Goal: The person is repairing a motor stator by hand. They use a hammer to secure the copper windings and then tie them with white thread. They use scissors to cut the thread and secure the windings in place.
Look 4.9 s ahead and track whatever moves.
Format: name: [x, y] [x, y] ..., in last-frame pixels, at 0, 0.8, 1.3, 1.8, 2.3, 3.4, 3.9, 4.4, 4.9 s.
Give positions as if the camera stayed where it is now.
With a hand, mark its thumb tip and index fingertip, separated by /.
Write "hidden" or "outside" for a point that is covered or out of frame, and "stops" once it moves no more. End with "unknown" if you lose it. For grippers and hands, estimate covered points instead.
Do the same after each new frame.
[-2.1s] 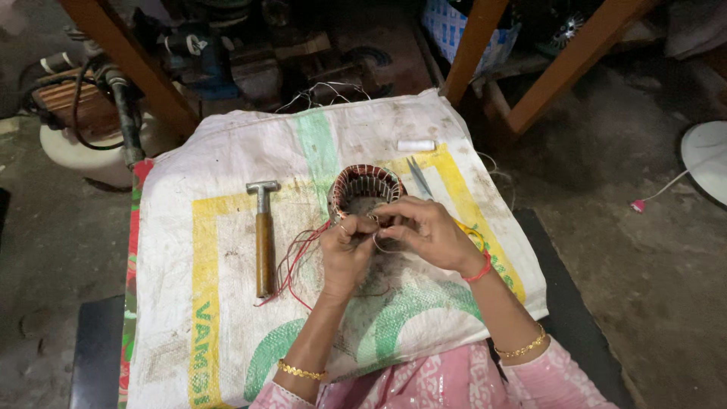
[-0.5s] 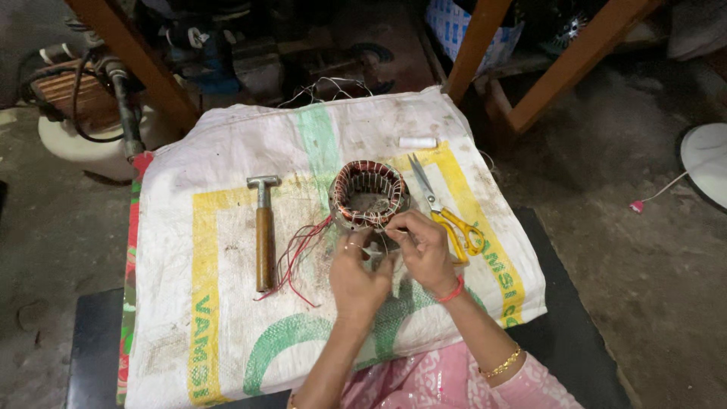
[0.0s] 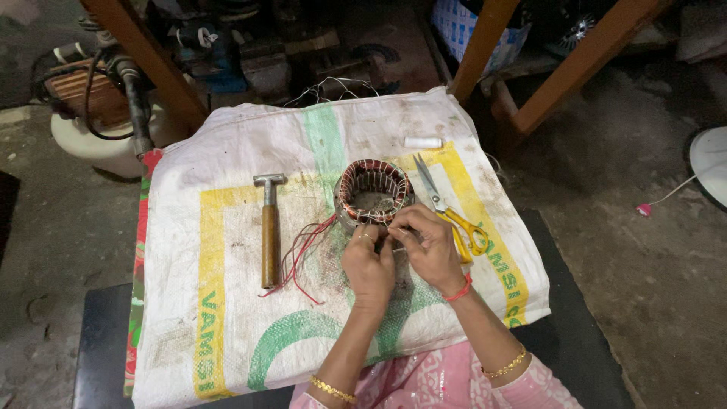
left hand: [387, 238]/[383, 235] [381, 228]/[388, 223] [382, 233]/[384, 227] [373, 231]/[380, 225] [378, 225]/[377, 227] [377, 223]/[378, 226] [369, 242]/[370, 242] [375, 233]/[381, 243] [377, 228]/[379, 240]
right hand: [396, 232]/[394, 227] [395, 233]/[393, 226] [385, 220]/[385, 218] [392, 228]/[390, 206] [392, 222]/[387, 213] [389, 225]/[391, 218] [401, 198]/[408, 199] [387, 198]/[392, 204] [378, 203]/[384, 198]

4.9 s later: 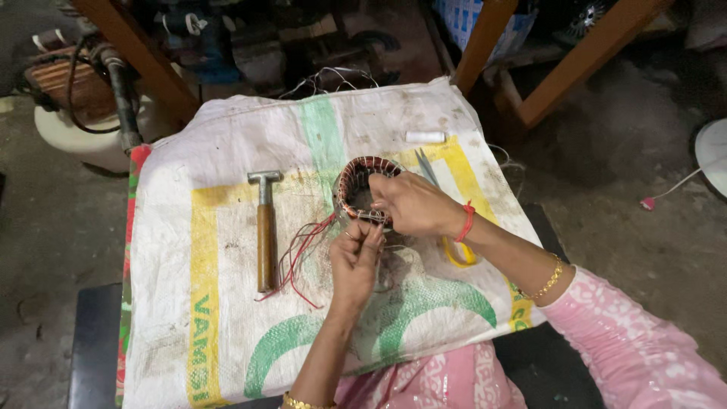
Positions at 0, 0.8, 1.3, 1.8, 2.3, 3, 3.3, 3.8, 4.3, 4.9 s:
left hand: [378, 230]/[380, 242] [369, 222]/[372, 228] [378, 241]/[371, 242] [325, 298]/[312, 285] [384, 231]/[376, 225] [380, 230]/[378, 226] [378, 226]/[380, 227] [383, 223]/[387, 219] [382, 229]/[386, 220] [381, 228]/[386, 226]
right hand: [378, 205]/[385, 199] [379, 205]/[388, 200] [382, 203]/[392, 199] [379, 206]/[391, 202] [382, 203]/[391, 200] [382, 201]/[393, 200] [381, 202]/[393, 199] [402, 223]/[402, 229] [393, 231]/[395, 236] [383, 209]/[388, 208]

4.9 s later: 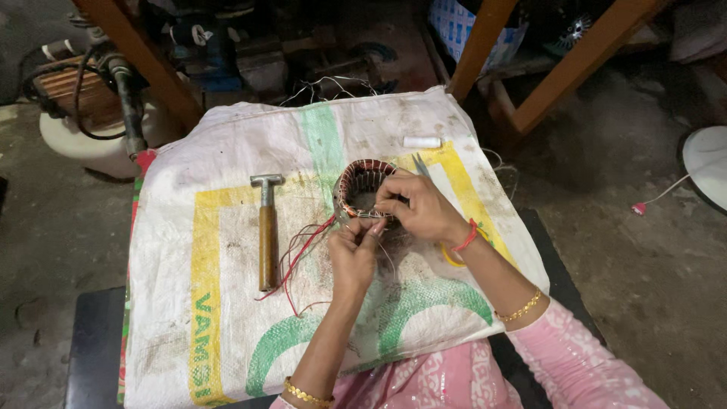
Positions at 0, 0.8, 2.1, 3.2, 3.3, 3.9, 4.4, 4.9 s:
right hand: [381, 206]/[386, 205] [386, 222]/[380, 188] [383, 215]/[384, 210] [390, 221]/[385, 211] [388, 220]/[385, 209] [385, 213]/[386, 209] [390, 215]/[385, 207] [386, 223]/[387, 213]

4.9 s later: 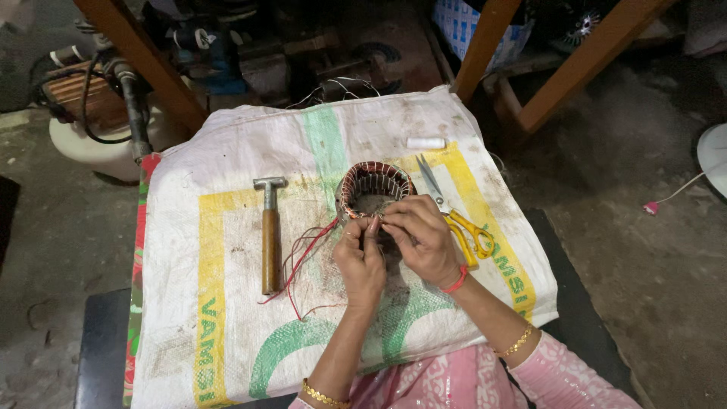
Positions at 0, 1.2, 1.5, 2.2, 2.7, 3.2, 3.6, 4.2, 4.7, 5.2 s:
right hand: [387, 227]/[388, 218] [387, 225]/[390, 217] [381, 229]/[385, 220] [382, 227]/[386, 218] [383, 220]/[389, 216] [385, 241]/[388, 236] [382, 216]/[391, 213] [384, 220]/[388, 216] [385, 230]/[387, 221] [385, 229]/[384, 222]

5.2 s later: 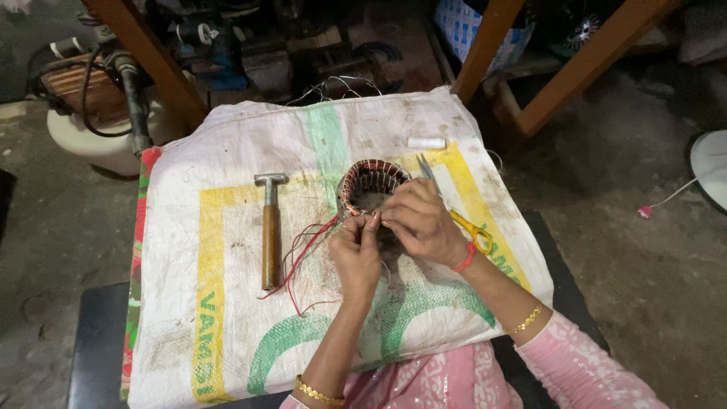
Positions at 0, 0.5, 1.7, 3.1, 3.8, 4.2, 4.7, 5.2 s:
white binding thread: [379, 216] [379, 215] [378, 218] [389, 212] [386, 219] [388, 231] [382, 227] [381, 224]
left hand: [373, 220]/[378, 224] [371, 225]/[373, 221] [373, 222]/[378, 219] [375, 218]/[375, 222] [370, 227]/[371, 229] [374, 238]/[374, 244] [410, 222]/[380, 241] [385, 223]/[379, 229]
right hand: [387, 226]/[387, 219] [386, 221]/[390, 214] [382, 228]/[388, 216] [403, 198]/[408, 195] [402, 210]/[412, 211] [408, 244]/[415, 242] [456, 246]/[468, 227] [449, 243]/[464, 226]

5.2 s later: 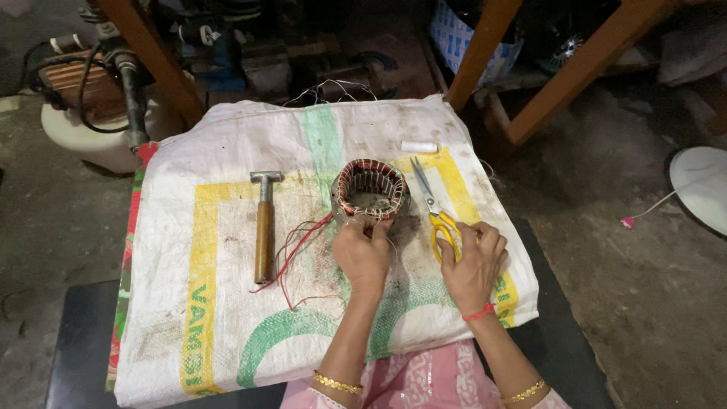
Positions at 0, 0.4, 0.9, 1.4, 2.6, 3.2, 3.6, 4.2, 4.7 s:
yellow-handled scissors: [434, 210] [431, 212] [463, 227] [465, 275] [436, 237] [422, 224] stops
left hand: [380, 221]/[374, 227] [372, 226]/[377, 228] [365, 227]/[373, 227] [373, 229]/[380, 229] [375, 230]/[379, 230] [374, 235]/[378, 231] stops
right hand: [441, 242]/[456, 226] [441, 249]/[459, 219] [468, 266]/[467, 238] [503, 312]/[468, 276] [478, 247]/[438, 247] [465, 236]/[426, 237] [448, 226]/[421, 235] [458, 240]/[422, 232] [452, 237]/[423, 229]

